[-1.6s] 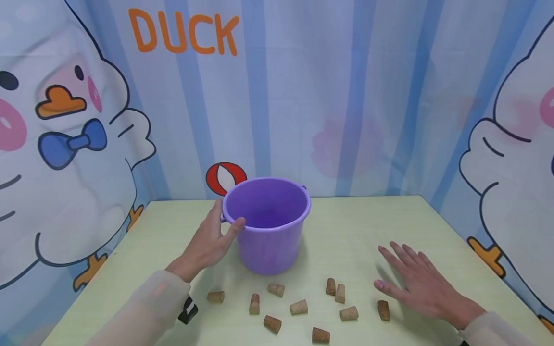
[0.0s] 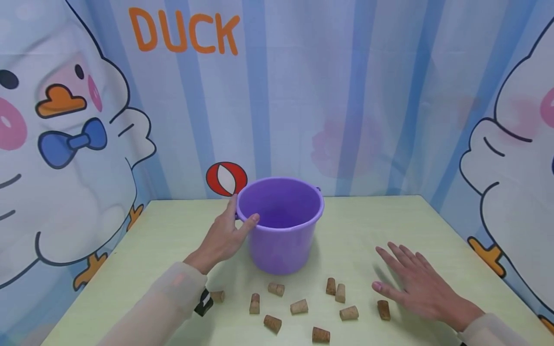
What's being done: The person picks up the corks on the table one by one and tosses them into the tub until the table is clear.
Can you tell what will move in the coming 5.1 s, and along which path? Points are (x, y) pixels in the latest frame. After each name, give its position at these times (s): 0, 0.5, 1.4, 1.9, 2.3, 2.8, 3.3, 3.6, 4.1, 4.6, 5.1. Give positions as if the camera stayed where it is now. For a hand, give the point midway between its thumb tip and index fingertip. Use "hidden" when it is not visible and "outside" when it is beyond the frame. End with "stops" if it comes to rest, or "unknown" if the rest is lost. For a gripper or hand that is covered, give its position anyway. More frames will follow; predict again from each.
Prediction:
purple plastic bucket: (280, 225) (285, 226) (294, 226) stops
left hand: (251, 200) (257, 200) (264, 201) unknown
right hand: (368, 258) (367, 259) (363, 263) (363, 271) (365, 281) (367, 290) (369, 295) (370, 297) (371, 300) (372, 301) (371, 294)

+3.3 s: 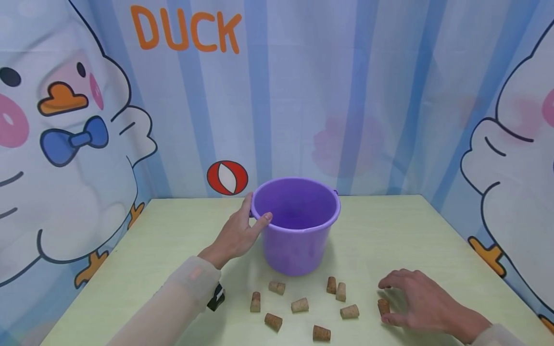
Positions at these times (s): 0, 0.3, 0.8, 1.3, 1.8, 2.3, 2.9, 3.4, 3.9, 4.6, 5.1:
brown cork: (383, 308) (383, 308) (384, 307) (384, 307) (384, 299) (381, 295) (373, 286) (369, 275) (367, 262) (364, 249) (360, 237)
right hand: (369, 294) (370, 296) (371, 299) (372, 300) (371, 293) (368, 288) (364, 281) (359, 272) (356, 258) (354, 247) (351, 235)

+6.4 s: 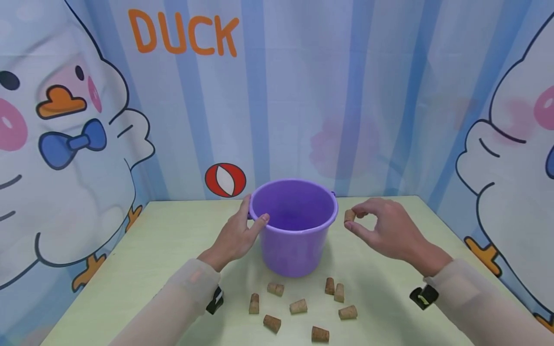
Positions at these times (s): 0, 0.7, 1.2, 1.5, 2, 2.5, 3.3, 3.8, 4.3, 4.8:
brown cork: (350, 217) (339, 211) (332, 209) (329, 208) (324, 206) (320, 205) hidden hidden hidden hidden
right hand: (342, 216) (331, 212) (325, 212) (323, 211) (319, 211) (315, 211) (313, 203) (316, 201) (323, 204) (327, 205)

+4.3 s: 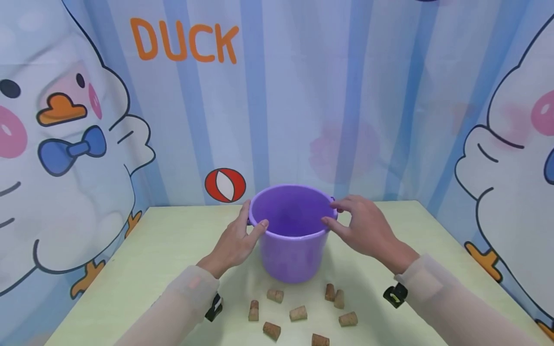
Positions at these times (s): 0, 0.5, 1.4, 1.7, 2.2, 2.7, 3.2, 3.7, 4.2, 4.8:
right hand: (322, 211) (326, 213) (342, 229) (342, 242) (336, 256) (334, 265) (332, 274) (332, 281) (333, 285) (332, 288)

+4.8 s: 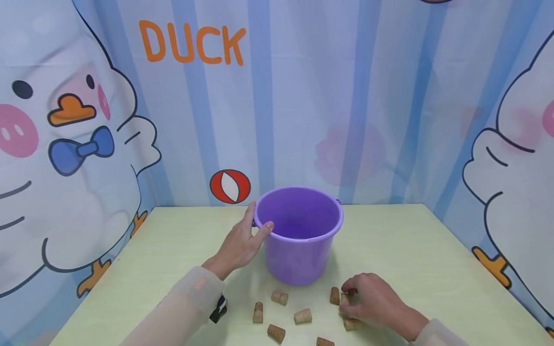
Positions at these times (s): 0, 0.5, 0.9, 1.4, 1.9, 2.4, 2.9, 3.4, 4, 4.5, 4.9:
light tan cork: (345, 301) (345, 300) (346, 289) (346, 277) (346, 263) (346, 251) (346, 243) (344, 236) (340, 227) (335, 221) (329, 219)
right hand: (337, 291) (337, 290) (338, 281) (336, 270) (337, 255) (338, 245) (337, 239) (336, 231) (331, 222) (327, 216) (322, 217)

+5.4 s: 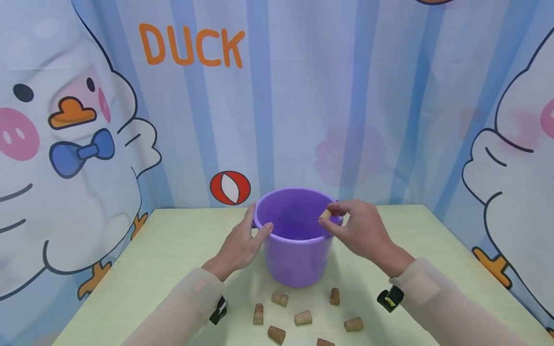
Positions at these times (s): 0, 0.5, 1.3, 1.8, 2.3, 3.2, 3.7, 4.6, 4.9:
right hand: (318, 217) (313, 218) (315, 215) (317, 216) (323, 219) (333, 230) (333, 239) (333, 252) (331, 257)

